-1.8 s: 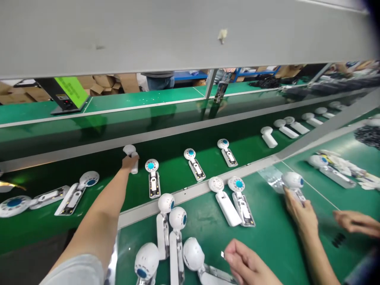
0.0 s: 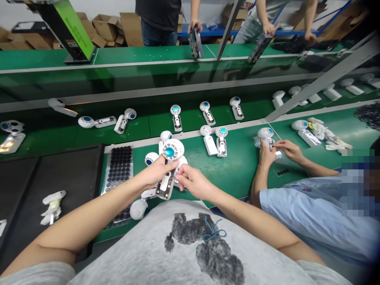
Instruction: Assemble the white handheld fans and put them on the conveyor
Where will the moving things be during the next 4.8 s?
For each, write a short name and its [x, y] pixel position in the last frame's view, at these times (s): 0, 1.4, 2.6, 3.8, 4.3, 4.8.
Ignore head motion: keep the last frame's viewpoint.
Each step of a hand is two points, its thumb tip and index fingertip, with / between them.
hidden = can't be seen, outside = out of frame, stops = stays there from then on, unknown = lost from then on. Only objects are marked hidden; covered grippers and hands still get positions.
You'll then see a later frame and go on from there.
white charging cable: [201, 201] [201, 166] [202, 202] [183, 184] [205, 168] [196, 168]
white handheld fan: [169, 168] [210, 107] stops
white handheld fan: [125, 120] [139, 111] [165, 170] [158, 151] [157, 120] [184, 117]
white handheld fan: [97, 122] [97, 122] [97, 122] [97, 122] [97, 122] [116, 119]
left hand: [178, 162]/[178, 153] [144, 112]/[141, 111] [180, 158]/[181, 158] [164, 141]/[165, 139] [163, 116]/[160, 117] unknown
right hand: [177, 176]/[180, 180] [192, 146]/[193, 153] [175, 177]/[179, 181] [172, 157]/[175, 163] [198, 147]/[199, 157] unknown

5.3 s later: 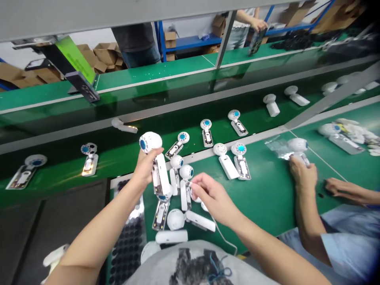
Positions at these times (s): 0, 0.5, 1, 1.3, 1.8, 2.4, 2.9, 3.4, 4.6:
white charging cable: [218, 230] [232, 284] [223, 276] [235, 241] [230, 218] [225, 196] [239, 257] outside outside
white handheld fan: [157, 164] [160, 236] [164, 224] [138, 162] [167, 139] stops
white handheld fan: [123, 125] [123, 125] [123, 125] [123, 125] [135, 124] [148, 122] [146, 184] outside outside
left hand: [162, 149]/[158, 149] [184, 187]/[168, 171] [180, 192]/[168, 178] [150, 150]/[143, 148] unknown
right hand: [193, 185]/[192, 189] [183, 218]/[185, 221] [182, 220]/[186, 224] [211, 191]/[216, 197] unknown

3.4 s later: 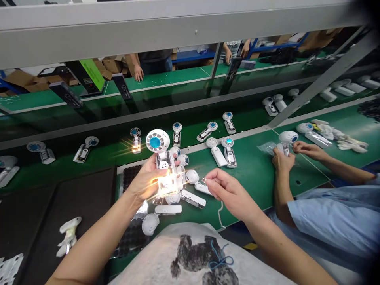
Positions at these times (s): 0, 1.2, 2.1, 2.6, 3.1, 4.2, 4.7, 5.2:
white charging cable: [220, 212] [222, 215] [217, 198] [236, 183] [231, 176] [229, 210] [228, 214] [232, 209]
white handheld fan: [164, 165] [185, 171] [186, 152] [184, 126] [204, 123] stops
soccer-ball patterned handheld fan: [136, 139] [136, 139] [136, 139] [136, 139] hidden [175, 156] [178, 161] [190, 162]
left hand: [171, 170]/[168, 151] [186, 167]/[186, 160] [176, 153]/[174, 151] [181, 125]/[178, 126] unknown
right hand: [207, 179]/[207, 184] [190, 180]/[193, 186] [199, 170]/[201, 177] [227, 162]/[225, 171] [226, 155]/[223, 164] [219, 175]/[215, 180] [208, 175]/[206, 181] [200, 173]/[202, 180]

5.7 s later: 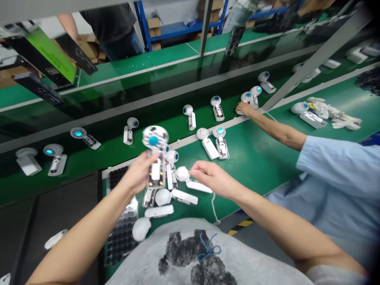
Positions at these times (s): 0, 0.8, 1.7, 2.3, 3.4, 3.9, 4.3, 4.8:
white charging cable: [213, 204] [211, 175] [201, 213] [208, 234] [237, 196] [223, 176] [222, 168] [212, 183]
soccer-ball patterned handheld fan: [156, 156] [185, 112] stops
white handheld fan: [130, 130] [138, 121] [154, 162] [164, 185] [190, 146] [211, 138] stops
white handheld fan: [85, 138] [85, 138] [85, 138] [85, 138] [85, 138] [85, 138] [134, 117] [166, 135]
left hand: [158, 153]/[161, 152] [150, 124]/[141, 120] [164, 150]/[170, 147] [178, 171]/[180, 161] [191, 140]/[189, 141] unknown
right hand: [191, 171]/[196, 177] [200, 154]/[203, 162] [172, 169]/[174, 177] [180, 189]/[184, 197] [223, 166]/[226, 173] [215, 150]/[217, 156] [214, 148]/[215, 156] [189, 149]/[188, 154]

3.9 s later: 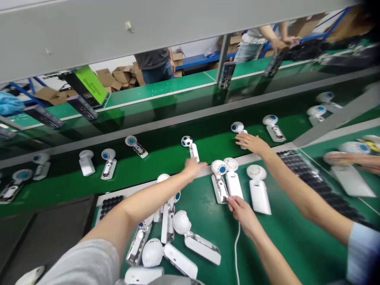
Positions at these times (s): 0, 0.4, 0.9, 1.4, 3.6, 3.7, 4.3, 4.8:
white charging cable: [237, 241] [235, 233] outside outside [234, 252] [232, 256] outside outside
white handheld fan: [136, 146] [140, 146] [164, 185] [175, 208] [204, 185] stops
white handheld fan: [108, 164] [108, 164] [108, 164] [108, 164] [148, 149] [150, 149] [180, 203] [198, 226]
right hand: [227, 196]/[230, 205] [225, 197]/[227, 208] [187, 204]/[185, 212] [183, 238]/[188, 250] [217, 202]/[219, 211] [214, 201]/[215, 210] [195, 232]/[195, 242] [214, 264]/[219, 282]

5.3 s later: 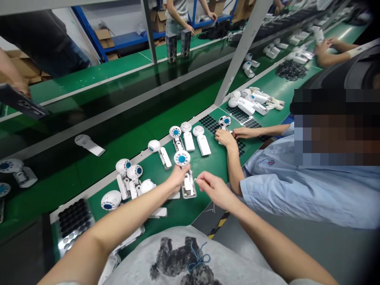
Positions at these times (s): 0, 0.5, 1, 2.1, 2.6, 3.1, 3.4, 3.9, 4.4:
white charging cable: [213, 207] [207, 199] [182, 171] [167, 251] [172, 239] [165, 225] [174, 192] [167, 170] [163, 170]
white handheld fan: [185, 173] [204, 164] stops
white handheld fan: [90, 145] [90, 145] [96, 139] [86, 221] [95, 227] [105, 207] [74, 164] [111, 136] [112, 132]
left hand: [191, 164]/[189, 164] [121, 138]/[115, 139] [99, 132]/[102, 132] [118, 183]/[119, 188] [121, 186]/[137, 184] [127, 175]/[143, 180] [98, 148]/[108, 157] [117, 130]/[115, 137] unknown
right hand: [200, 179]/[201, 185] [189, 171]/[190, 175] [182, 170]/[183, 175] [129, 212]/[131, 216] [135, 211]/[138, 216] [138, 203]/[141, 205] [155, 167]/[160, 171] [156, 158]/[162, 165] [153, 156]/[159, 164]

